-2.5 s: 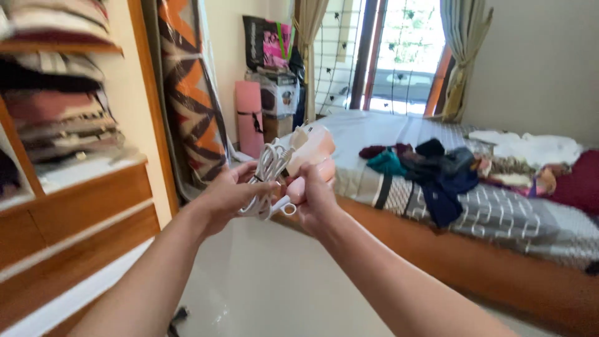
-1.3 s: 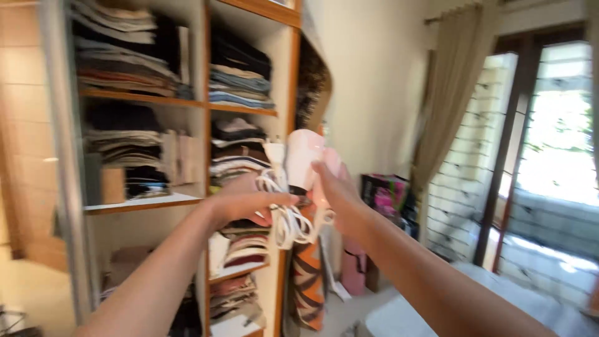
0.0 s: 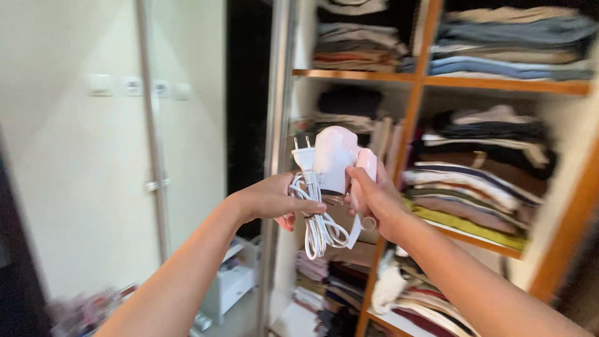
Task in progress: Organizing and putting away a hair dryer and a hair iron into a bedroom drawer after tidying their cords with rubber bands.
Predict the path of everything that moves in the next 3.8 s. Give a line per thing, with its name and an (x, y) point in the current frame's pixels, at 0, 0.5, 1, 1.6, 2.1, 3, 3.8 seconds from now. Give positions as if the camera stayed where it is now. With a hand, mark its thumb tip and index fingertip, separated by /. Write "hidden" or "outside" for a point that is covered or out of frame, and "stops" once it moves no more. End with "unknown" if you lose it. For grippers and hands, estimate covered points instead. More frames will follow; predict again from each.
pink and white hair dryer with cord: (339, 170) (215, 188) (107, 186) (27, 203) (37, 244) outside outside
left hand: (324, 211)/(315, 208) (203, 227)/(195, 222) (66, 233)/(63, 223) outside/(10, 220) (16, 256)/(13, 259) outside outside
right hand: (350, 170)/(353, 160) (225, 188)/(228, 182) (120, 190)/(128, 186) (36, 207)/(44, 204) (43, 245)/(49, 244) outside outside

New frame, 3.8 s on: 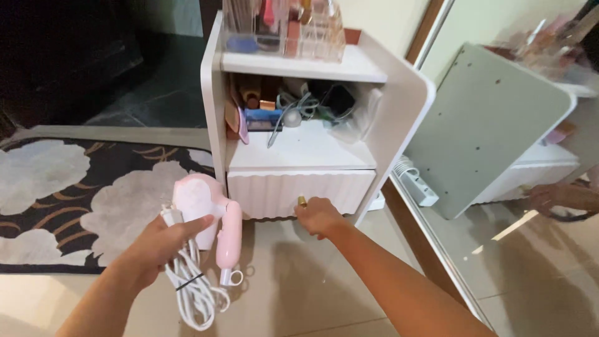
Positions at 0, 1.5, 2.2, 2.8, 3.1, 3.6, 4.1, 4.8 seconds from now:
pink and white hair dryer with cord: (206, 213) (158, 236) (154, 250) (223, 207) (247, 193) (263, 194) (277, 201) (260, 208)
white fluted drawer with gold knob: (299, 195) (296, 237) (276, 257) (286, 233) stops
left hand: (208, 220)/(200, 219) (164, 246)/(158, 241) (155, 262)/(157, 255) (219, 196)/(233, 203) (248, 184)/(263, 192) (261, 190)/(273, 199) (271, 202)/(274, 208) (254, 218)/(246, 209)
right hand: (296, 208)/(308, 224) (295, 249)/(297, 268) (272, 278)/(279, 289) (252, 196)/(240, 227) (275, 182)/(266, 193) (293, 202)/(290, 189) (304, 210)/(302, 191) (293, 249)/(283, 240)

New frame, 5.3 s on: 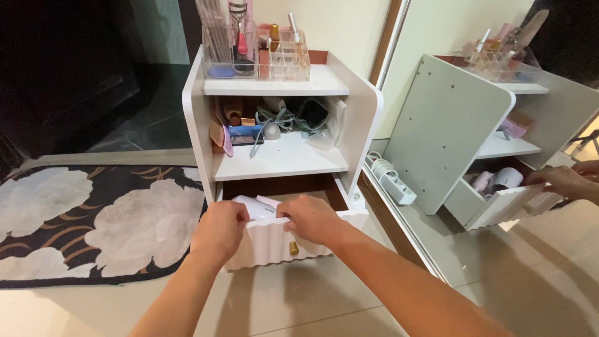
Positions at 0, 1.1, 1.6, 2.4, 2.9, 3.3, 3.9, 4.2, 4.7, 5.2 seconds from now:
white fluted drawer with gold knob: (292, 236) (279, 198) (292, 248) hidden hidden hidden hidden hidden hidden hidden
left hand: (241, 222)/(245, 221) (248, 213)/(250, 194) (209, 199)/(213, 195) outside unknown
right hand: (287, 229)/(283, 219) (283, 178)/(278, 170) (280, 163)/(283, 165) outside outside unknown

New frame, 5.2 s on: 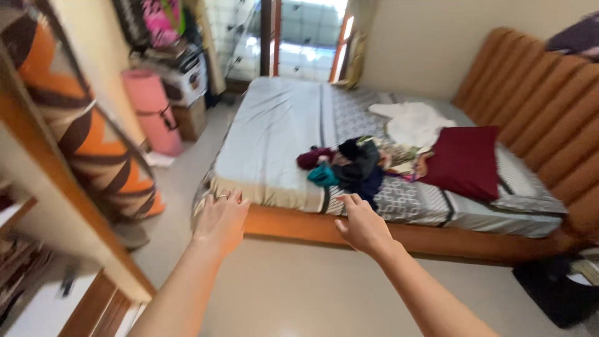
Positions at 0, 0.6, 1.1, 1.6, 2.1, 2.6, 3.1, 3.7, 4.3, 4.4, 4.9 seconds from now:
left hand: (236, 224)/(242, 207) (194, 296)/(193, 271) (189, 321)/(190, 311) outside outside outside/(223, 329) (214, 319)/(215, 313) (193, 288)/(198, 289) (210, 290)/(214, 285) (216, 284)/(221, 282) (217, 282)/(223, 281)
right hand: (337, 222)/(340, 198) (253, 282)/(253, 262) (235, 295)/(229, 282) outside/(203, 329) outside (251, 315)/(252, 314) (251, 293)/(251, 294) (279, 256)/(276, 258) (246, 282)/(243, 284) (242, 288)/(239, 291) (230, 308)/(230, 295)

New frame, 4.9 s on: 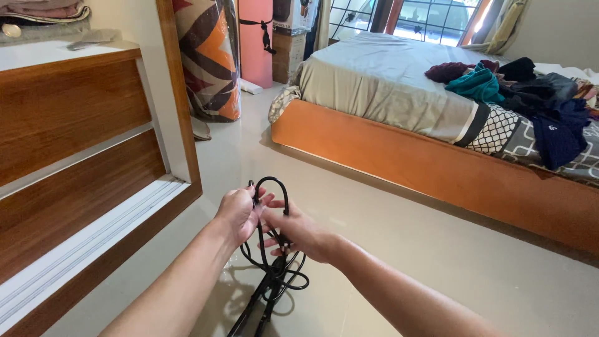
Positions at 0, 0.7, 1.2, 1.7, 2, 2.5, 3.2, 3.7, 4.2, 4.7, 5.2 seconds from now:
black hair iron with cord: (265, 295) (263, 295) (268, 299) (267, 300) (265, 295) (264, 295) (246, 294) (251, 306) (249, 300) stops
left hand: (251, 186)/(260, 190) (294, 163)/(294, 161) (298, 175)/(299, 181) (288, 221)/(291, 205) (285, 227)/(283, 221) (204, 186)/(210, 212) (211, 207)/(219, 200) (292, 291)/(287, 270) (247, 196)/(233, 202) (295, 167)/(283, 169) (293, 198)/(293, 219)
right hand: (262, 215)/(266, 207) (278, 196)/(294, 173) (285, 183)/(290, 198) (320, 128)/(304, 140) (352, 129)/(330, 125) (409, 145)/(391, 145) (366, 135)/(349, 137) (379, 120)/(356, 118) (368, 144)/(361, 157) (290, 188)/(300, 195) (349, 138)/(331, 147)

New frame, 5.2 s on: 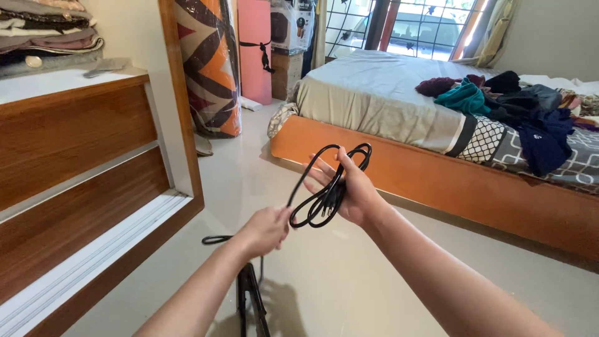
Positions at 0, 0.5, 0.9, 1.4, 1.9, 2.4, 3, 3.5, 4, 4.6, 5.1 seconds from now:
black hair iron with cord: (250, 298) (249, 298) (248, 301) (248, 301) (247, 303) (250, 307) (257, 305) (255, 308) (260, 315) (251, 305) (246, 304)
left hand: (292, 205)/(291, 226) (267, 212)/(263, 215) (237, 201)/(224, 215) (296, 186)/(279, 206) (291, 193)/(283, 214) (285, 252)/(289, 260) (275, 238)/(289, 262) (294, 241)/(288, 263) (274, 245)/(265, 244) (271, 240)/(270, 221) (275, 222)/(273, 236)
right hand: (343, 147)/(327, 156) (348, 141)/(340, 150) (356, 152)/(354, 165) (279, 205)/(298, 211) (314, 171)/(303, 178) (356, 161)/(348, 171) (327, 208)/(326, 214) (297, 217)/(298, 229) (295, 193)/(284, 200) (269, 219)/(270, 217) (272, 201)/(270, 196)

